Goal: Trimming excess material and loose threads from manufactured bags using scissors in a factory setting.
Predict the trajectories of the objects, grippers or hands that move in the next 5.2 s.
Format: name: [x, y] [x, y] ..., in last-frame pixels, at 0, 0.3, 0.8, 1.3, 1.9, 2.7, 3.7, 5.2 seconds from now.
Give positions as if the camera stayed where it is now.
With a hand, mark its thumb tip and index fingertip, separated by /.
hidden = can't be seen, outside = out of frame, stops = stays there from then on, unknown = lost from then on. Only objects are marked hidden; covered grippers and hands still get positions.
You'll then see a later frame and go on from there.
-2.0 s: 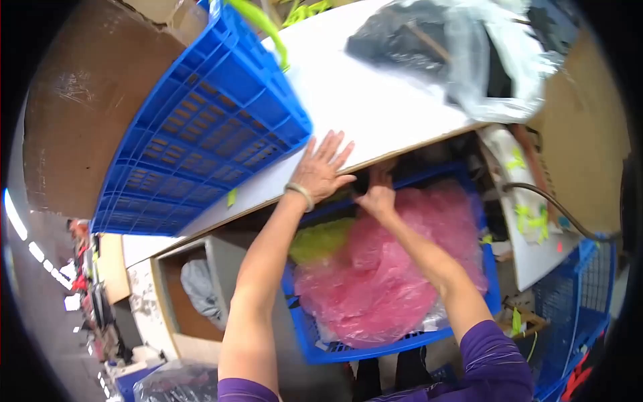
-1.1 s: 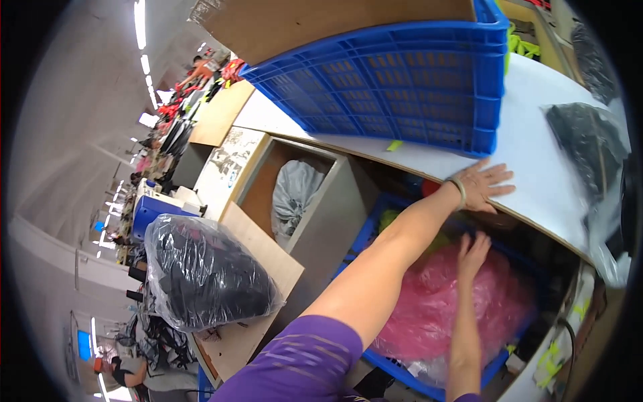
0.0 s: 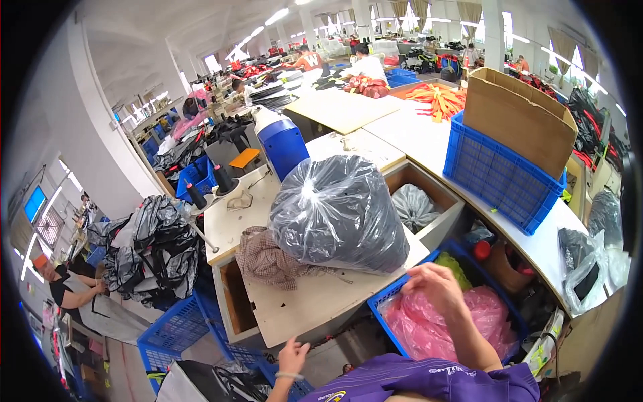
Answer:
left hand: [312, 347]/[297, 338] [270, 324]/[257, 312] [330, 174]/[324, 155] [377, 174]/[375, 164] [378, 181]/[375, 173] [377, 177]/[372, 175] [388, 174]/[382, 175] [379, 173]/[380, 177]
right hand: [425, 270]/[411, 273] [430, 268]/[424, 266] [305, 189]/[303, 176] [278, 200]/[281, 195] [288, 218]/[287, 214] [279, 201]/[276, 194] [285, 213]/[288, 207] [297, 233]/[289, 228]

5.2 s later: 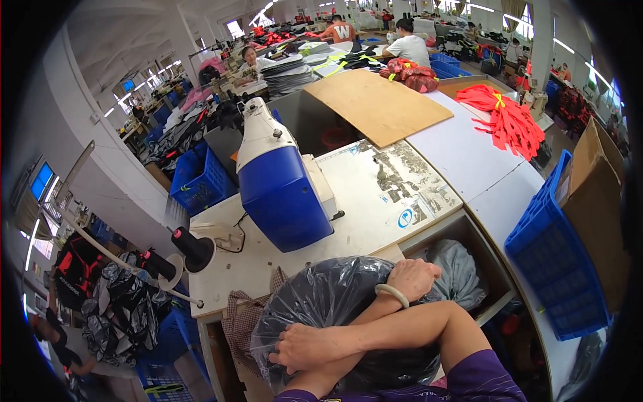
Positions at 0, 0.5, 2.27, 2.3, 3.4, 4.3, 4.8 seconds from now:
left hand: [432, 275]/[432, 277] [439, 277]/[431, 275] [439, 276]/[433, 274] [439, 276]/[433, 274] [444, 260]/[436, 258] [251, 386]/[239, 371] outside
right hand: [293, 370]/[282, 358] [293, 368]/[283, 357] [299, 366]/[288, 357] [299, 367]/[288, 357] [293, 370]/[280, 359] [363, 339]/[355, 319] [331, 372]/[336, 355]

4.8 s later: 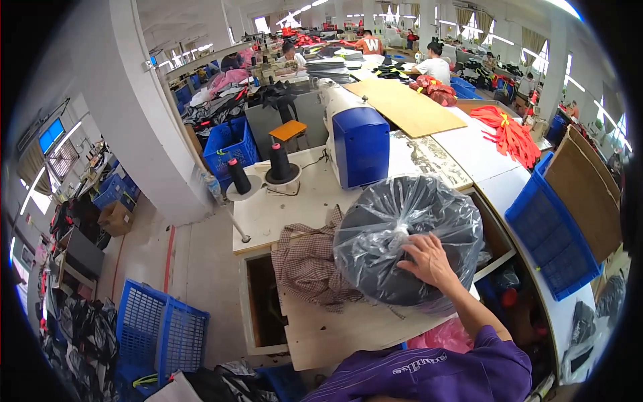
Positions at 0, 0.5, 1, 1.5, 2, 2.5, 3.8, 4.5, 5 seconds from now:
blue crate piled with silver, black and red bags: [219, 387] [219, 387] [219, 387] [219, 387] [219, 387] [219, 387] outside outside outside
right hand: [403, 265]/[408, 247] [405, 253]/[408, 239] [407, 255]/[408, 239] [407, 236]/[412, 221] [389, 202]/[396, 192] outside outside outside outside

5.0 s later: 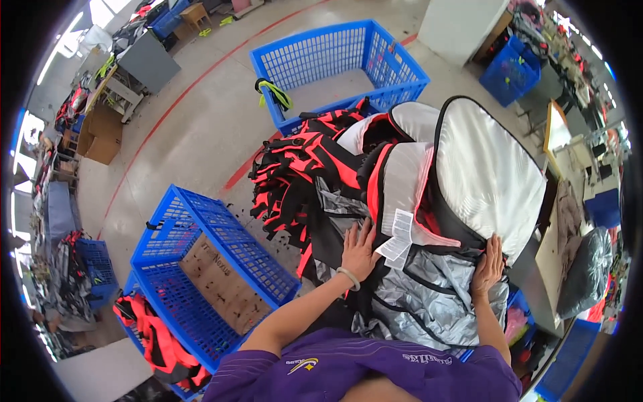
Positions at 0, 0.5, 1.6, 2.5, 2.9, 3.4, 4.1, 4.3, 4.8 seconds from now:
empty blue crate with neon yellow strap: [337, 76] [337, 76] [345, 66] [358, 39] [388, 41] [341, 102] [341, 102] hidden hidden
blue crate piled with silver, black and red bags: [404, 221] [402, 226] [387, 249] [404, 270] [404, 270] [404, 270] hidden hidden hidden
left hand: [382, 248]/[374, 225] [255, 135]/[255, 140] [280, 88]/[278, 79] [289, 61]/[288, 54] [362, 44]/[363, 42] [390, 64]/[387, 67] [492, 64]/[490, 66] [499, 67]/[498, 70] [509, 63]/[509, 63]
right hand: [489, 253]/[493, 237] [495, 257]/[506, 246] [477, 234]/[488, 243] [337, 61]/[342, 67] [397, 105]/[399, 120] [470, 96]/[472, 106] [506, 83]/[508, 91] [509, 84]/[512, 90] [518, 85]/[519, 90]

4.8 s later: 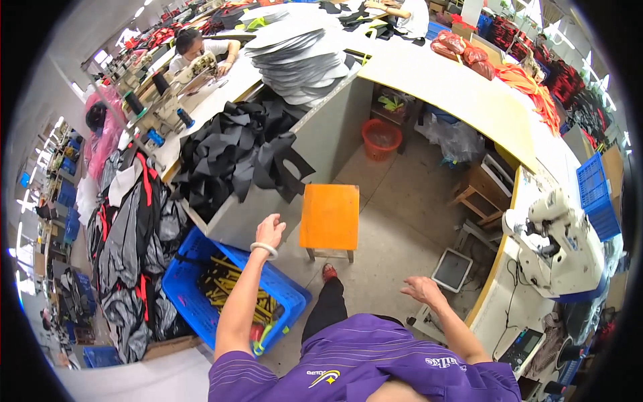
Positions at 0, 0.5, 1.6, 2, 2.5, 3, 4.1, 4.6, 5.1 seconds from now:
left hand: [284, 226]/[279, 218] [304, 141]/[292, 127] [323, 141]/[311, 141] [323, 142]/[312, 141] [323, 141]/[312, 141] [318, 144]/[308, 143] [319, 142]/[309, 140] [321, 139]/[312, 139] [322, 137]/[313, 137]
right hand: [402, 292]/[407, 282] [417, 226]/[421, 223] [291, 59]/[283, 51] [300, 59]/[291, 53] [369, 66]/[374, 58] [387, 86]/[396, 80] [388, 86]/[395, 78] unknown

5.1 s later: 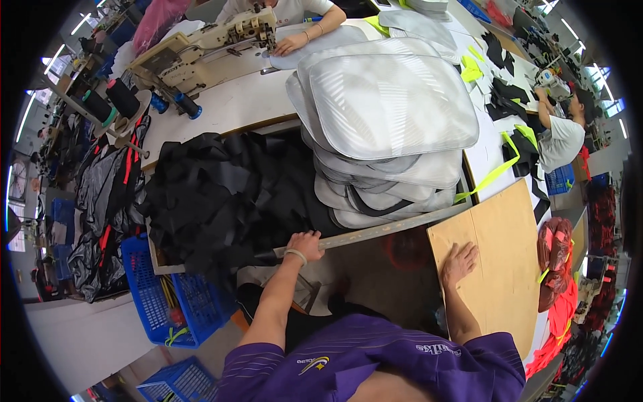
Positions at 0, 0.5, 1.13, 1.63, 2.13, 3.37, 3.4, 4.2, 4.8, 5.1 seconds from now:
empty blue crate with neon yellow strap: [178, 384] [178, 384] [178, 384] [178, 384] [178, 384] [178, 384] [178, 384] [178, 384] [177, 392] outside
left hand: [322, 251]/[316, 237] [322, 250]/[316, 237] [321, 249]/[315, 233] [320, 249]/[312, 232] [319, 250]/[314, 234] outside outside outside outside outside
right hand: [456, 246]/[473, 244] [456, 246]/[472, 244] [454, 246]/[471, 244] [454, 244]/[470, 243] [334, 241]/[342, 223] [208, 332]/[211, 324] [209, 331]/[212, 323] outside [203, 401]/[206, 399] outside

